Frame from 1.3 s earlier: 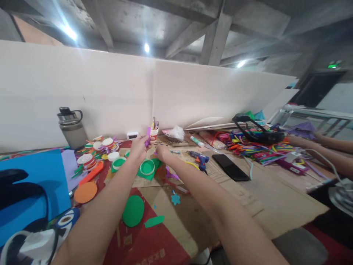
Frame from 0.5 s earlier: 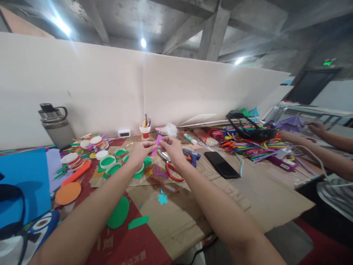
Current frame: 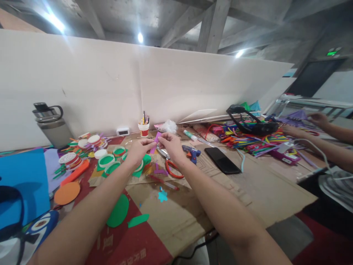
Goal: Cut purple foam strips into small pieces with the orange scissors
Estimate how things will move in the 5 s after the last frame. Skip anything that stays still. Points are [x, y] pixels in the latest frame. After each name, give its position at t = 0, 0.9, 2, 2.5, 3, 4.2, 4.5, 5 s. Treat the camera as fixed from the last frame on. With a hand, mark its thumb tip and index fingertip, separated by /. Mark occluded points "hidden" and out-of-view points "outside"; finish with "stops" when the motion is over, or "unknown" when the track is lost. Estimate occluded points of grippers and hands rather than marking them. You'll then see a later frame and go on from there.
orange-handled scissors: [169, 163] [169, 163] [168, 161] [169, 146] [166, 154] [167, 160] [167, 160] [171, 154]
purple foam strip: [155, 144] [154, 144] [145, 136] [141, 135] [143, 137] [147, 145] stops
left hand: [158, 143]/[158, 143] [156, 143]/[154, 145] [146, 138]/[144, 138] [141, 135]/[141, 135] [144, 138]/[144, 139] [149, 145]/[147, 146] [149, 146]/[148, 147] [149, 144]/[148, 142]
right hand: [158, 138]/[159, 138] [159, 138]/[161, 139] [173, 165]/[173, 161] [168, 153]/[164, 142] [164, 156]/[162, 153] [166, 162]/[170, 165] [167, 164]/[171, 166] [168, 156]/[166, 155]

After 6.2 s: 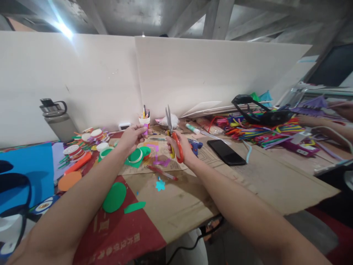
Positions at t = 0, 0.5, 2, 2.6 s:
orange-handled scissors: [174, 137] [172, 138] [163, 143] [162, 143]
purple foam strip: [146, 130] [153, 134] [147, 121] [147, 122]
left hand: [149, 128]/[145, 129] [155, 132]/[151, 134] [148, 122]/[146, 125] [147, 123]/[146, 125]
right hand: [164, 137]/[167, 135] [162, 138]/[165, 137] [154, 146]/[157, 147] [155, 145]/[159, 149]

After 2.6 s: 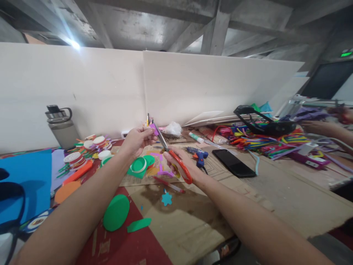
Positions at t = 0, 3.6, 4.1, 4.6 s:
left hand: [155, 131]/[153, 133] [157, 131]/[155, 134] [156, 131]/[155, 133] [160, 137]/[157, 139]

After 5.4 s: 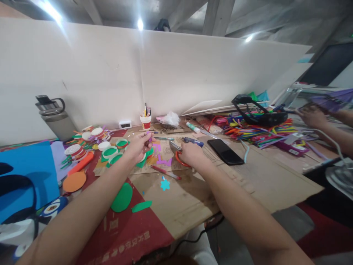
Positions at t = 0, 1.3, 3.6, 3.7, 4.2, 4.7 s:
orange-handled scissors: [179, 152] [164, 162] stops
purple foam strip: [149, 138] [137, 138] [133, 136] stops
left hand: [154, 133]/[152, 136] [136, 134]/[137, 132] [132, 132]/[132, 130] stops

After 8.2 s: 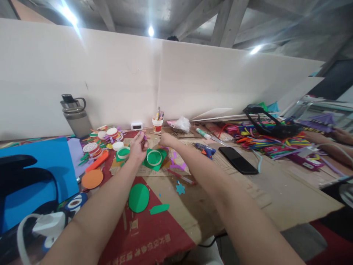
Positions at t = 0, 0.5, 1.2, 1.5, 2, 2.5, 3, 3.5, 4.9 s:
purple foam strip: [144, 137] [143, 138] [150, 133] [153, 131] [162, 136] [167, 140] [173, 148] [171, 146] [176, 149]
left hand: [144, 132]/[144, 131] [143, 132]/[143, 132] [153, 129]/[153, 128] [156, 129]/[153, 130] [165, 135]/[164, 136] [170, 138]/[168, 140] [176, 147]/[175, 150] [174, 147]/[171, 148] [179, 150]/[179, 152]

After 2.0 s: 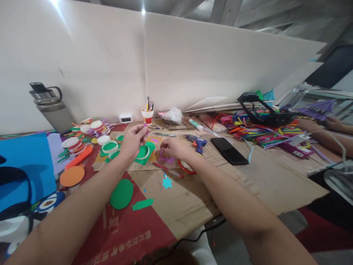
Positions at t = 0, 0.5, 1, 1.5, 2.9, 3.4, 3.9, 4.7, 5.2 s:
orange-handled scissors: [185, 163] [185, 163] [185, 163] [185, 163] [185, 163] [185, 163] [185, 163] [182, 154] [188, 148]
purple foam strip: [146, 129] [152, 134] [158, 141] [156, 140] [162, 143] [161, 143] [162, 144] [143, 129] [144, 129]
left hand: [149, 128]/[148, 129] [154, 131]/[153, 133] [162, 141]/[160, 143] [160, 141]/[157, 142] [165, 144]/[165, 145] [164, 144]/[164, 144] [165, 143]/[163, 146] [146, 127]/[145, 129] [148, 128]/[147, 129]
right hand: [164, 151]/[161, 150] [165, 151]/[162, 150] [162, 140]/[161, 140] [165, 140]/[163, 140] [161, 138]/[161, 140] [162, 139]/[163, 141] [161, 139]/[164, 142] [180, 158]/[184, 158] [186, 151]/[189, 142]

